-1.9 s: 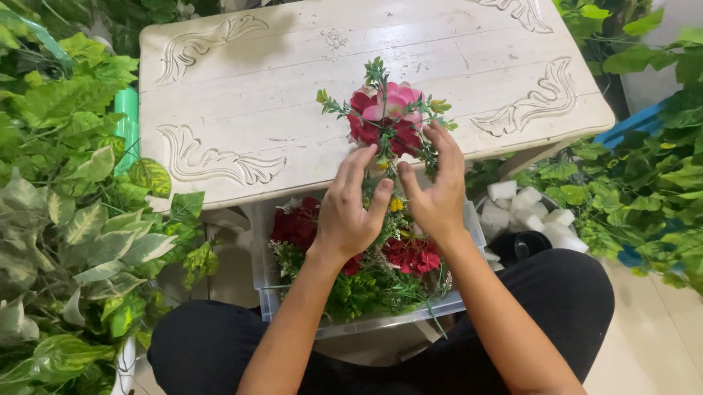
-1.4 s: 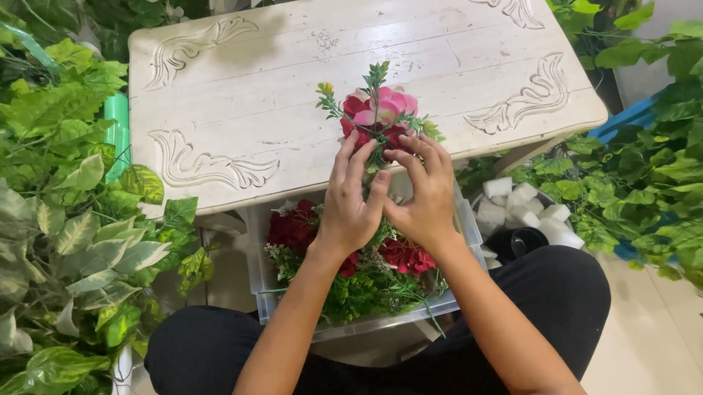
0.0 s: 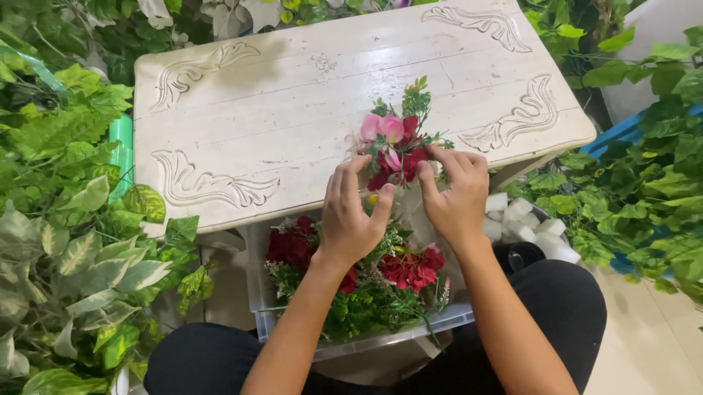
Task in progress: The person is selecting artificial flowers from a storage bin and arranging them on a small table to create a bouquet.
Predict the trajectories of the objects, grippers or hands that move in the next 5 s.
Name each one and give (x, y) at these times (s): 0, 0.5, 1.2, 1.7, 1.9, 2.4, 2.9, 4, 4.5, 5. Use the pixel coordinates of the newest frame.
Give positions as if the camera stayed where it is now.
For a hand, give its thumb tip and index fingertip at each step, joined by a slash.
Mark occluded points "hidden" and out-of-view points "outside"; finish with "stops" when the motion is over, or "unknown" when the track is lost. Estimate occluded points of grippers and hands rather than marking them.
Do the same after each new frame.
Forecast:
pink and red flower bouquet: (392, 146) (375, 138) (349, 167) stops
pile of artificial flowers and greenery: (357, 280) (357, 280) (332, 267) (322, 257) (328, 258) (331, 257) (333, 253) (337, 253) (334, 251) (330, 249)
pink artificial rose: hidden hidden hidden (398, 240) (398, 240) (393, 232) (381, 228) (395, 201) stops
left hand: (391, 186)/(372, 153) (382, 177)/(354, 133) (366, 259)/(333, 220) (375, 249)/(363, 219) (370, 250)/(364, 231) (363, 253)/(359, 247) (393, 265)/(380, 254) (354, 216)/(365, 211) (387, 240)/(380, 217) (385, 264)/(400, 256)
right hand: (420, 162)/(425, 147) (387, 165)/(403, 132) (382, 238)/(385, 215) (349, 288)/(353, 274) (354, 286)/(355, 282) (371, 259)/(386, 250) (349, 278)/(346, 270) (391, 270)/(382, 243) (407, 250)/(406, 233) (388, 221)/(385, 229)

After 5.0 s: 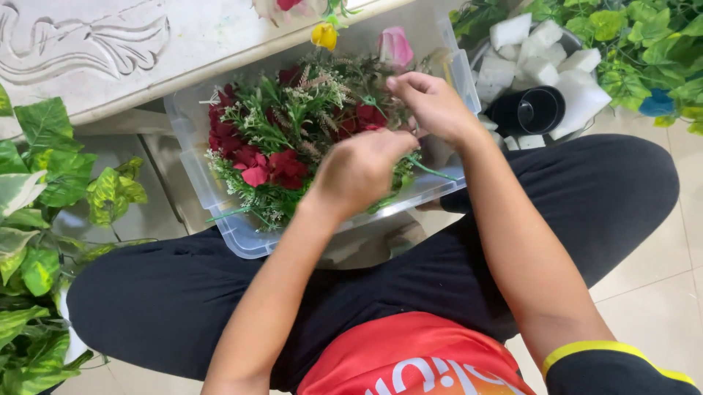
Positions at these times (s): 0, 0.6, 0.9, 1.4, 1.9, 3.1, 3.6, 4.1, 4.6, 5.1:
pile of artificial flowers and greenery: (308, 137) (314, 141) (315, 143) (319, 144) (313, 148) (309, 144) (311, 146) (302, 151) (298, 157) (301, 161)
pink artificial rose: (394, 47) (394, 47) (394, 47) (420, 68) (377, 114) (367, 109) hidden hidden hidden hidden
left hand: (391, 154)/(413, 141) (327, 91)/(321, 123) (271, 66)/(271, 86) (341, 135)/(328, 113) (356, 123)/(346, 88) (363, 119)/(354, 86) (374, 139)/(346, 82) (354, 145)/(340, 84) (344, 146)/(329, 102) (334, 149)/(322, 91)
right hand: (393, 83)/(388, 95) (384, 79)/(394, 58) (307, 167)/(307, 108) (413, 93)/(416, 79) (341, 159)/(343, 126) (360, 135)/(377, 129) (336, 187)/(341, 156) (404, 124)/(409, 119) (396, 151)/(400, 146) (380, 136)/(384, 139)

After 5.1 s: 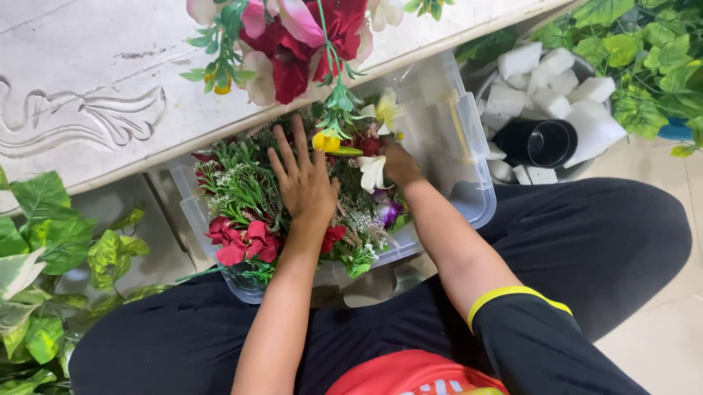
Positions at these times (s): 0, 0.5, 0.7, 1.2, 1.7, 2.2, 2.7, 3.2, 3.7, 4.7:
green sprig with yellow buds: hidden hidden hidden hidden (407, 139) (394, 125) (340, 129) (224, 71) (188, 80) (188, 80)
pile of artificial flowers and greenery: (297, 192) (300, 191) (301, 192) (300, 192) (300, 190) (300, 187) (277, 210) (276, 244) (276, 244) (298, 181)
left hand: (329, 178)/(314, 124) (333, 174)/(320, 120) (335, 173)/(323, 120) (338, 174)/(325, 120) (335, 172)/(324, 118) (340, 170)/(327, 117) (334, 149)/(316, 114) (155, 110)/(164, 73) (126, 143)/(82, 86) (381, 143)/(371, 133)
right hand: (376, 158)/(380, 159) (409, 187)/(404, 180) (406, 146)/(416, 130) (398, 159)/(406, 140) (399, 142)/(400, 136) (399, 125)/(392, 121) (344, 134)/(336, 127) (187, 99)/(199, 33) (223, 147)/(188, 92) (343, 188)/(345, 174)

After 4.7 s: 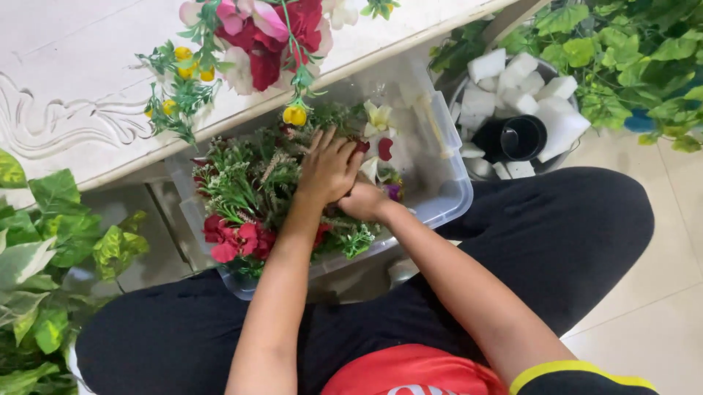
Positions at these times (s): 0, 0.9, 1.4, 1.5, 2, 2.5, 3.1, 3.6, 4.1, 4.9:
pink artificial rose: hidden (350, 197) (354, 199) (359, 203) (336, 176) (318, 187) (321, 136) (304, 154) (310, 160) (310, 160)
left hand: (363, 154)/(354, 145) (359, 165)/(344, 157) (371, 184)/(347, 156) (369, 187)/(348, 157) (355, 174)/(344, 141) (341, 177)/(328, 146) (361, 243)/(336, 161) (321, 200)/(321, 141) (317, 186)/(313, 130) (334, 206)/(323, 142)
right hand: (330, 199)/(333, 186) (346, 175)/(336, 171) (352, 148)/(353, 139) (355, 151)/(352, 143) (358, 139)/(361, 133) (384, 151)/(388, 156) (347, 156)/(349, 168) (369, 143)/(374, 141) (349, 227)/(323, 235) (336, 196)/(355, 211)

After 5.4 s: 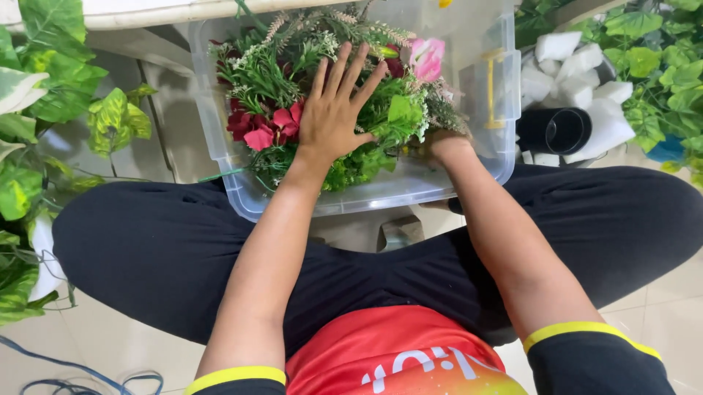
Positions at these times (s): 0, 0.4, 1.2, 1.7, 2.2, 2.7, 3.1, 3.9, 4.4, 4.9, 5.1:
right hand: (420, 171)/(419, 167) (398, 171)/(407, 165) (423, 138)/(433, 154) (414, 140)/(434, 123) (413, 152)/(433, 149) (415, 143)/(434, 138) (443, 132)/(451, 142) (423, 143)/(415, 141) (409, 147)/(408, 144) (397, 159)/(403, 148) (396, 164)/(404, 152)

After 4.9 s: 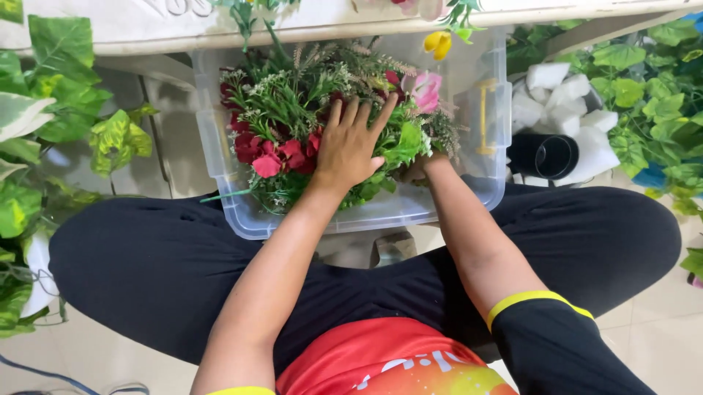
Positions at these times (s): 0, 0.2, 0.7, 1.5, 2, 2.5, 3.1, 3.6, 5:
green sprig with yellow buds: hidden hidden hidden (445, 152) (445, 110) (397, 79) outside outside outside
pile of artificial flowers and greenery: (327, 123) (332, 120) (330, 121) (339, 127) (356, 161) stops
left hand: (382, 159)/(394, 95) (384, 153)/(407, 93) (381, 154)/(380, 91) (402, 152)/(397, 93) (391, 109)/(438, 78) (366, 74)/(374, 53) outside outside outside
right hand: (401, 178)/(406, 168) (399, 183)/(406, 171) (396, 180)/(406, 156) (438, 153)/(448, 163) (471, 112)/(441, 98) (429, 67)/(414, 49) outside outside outside

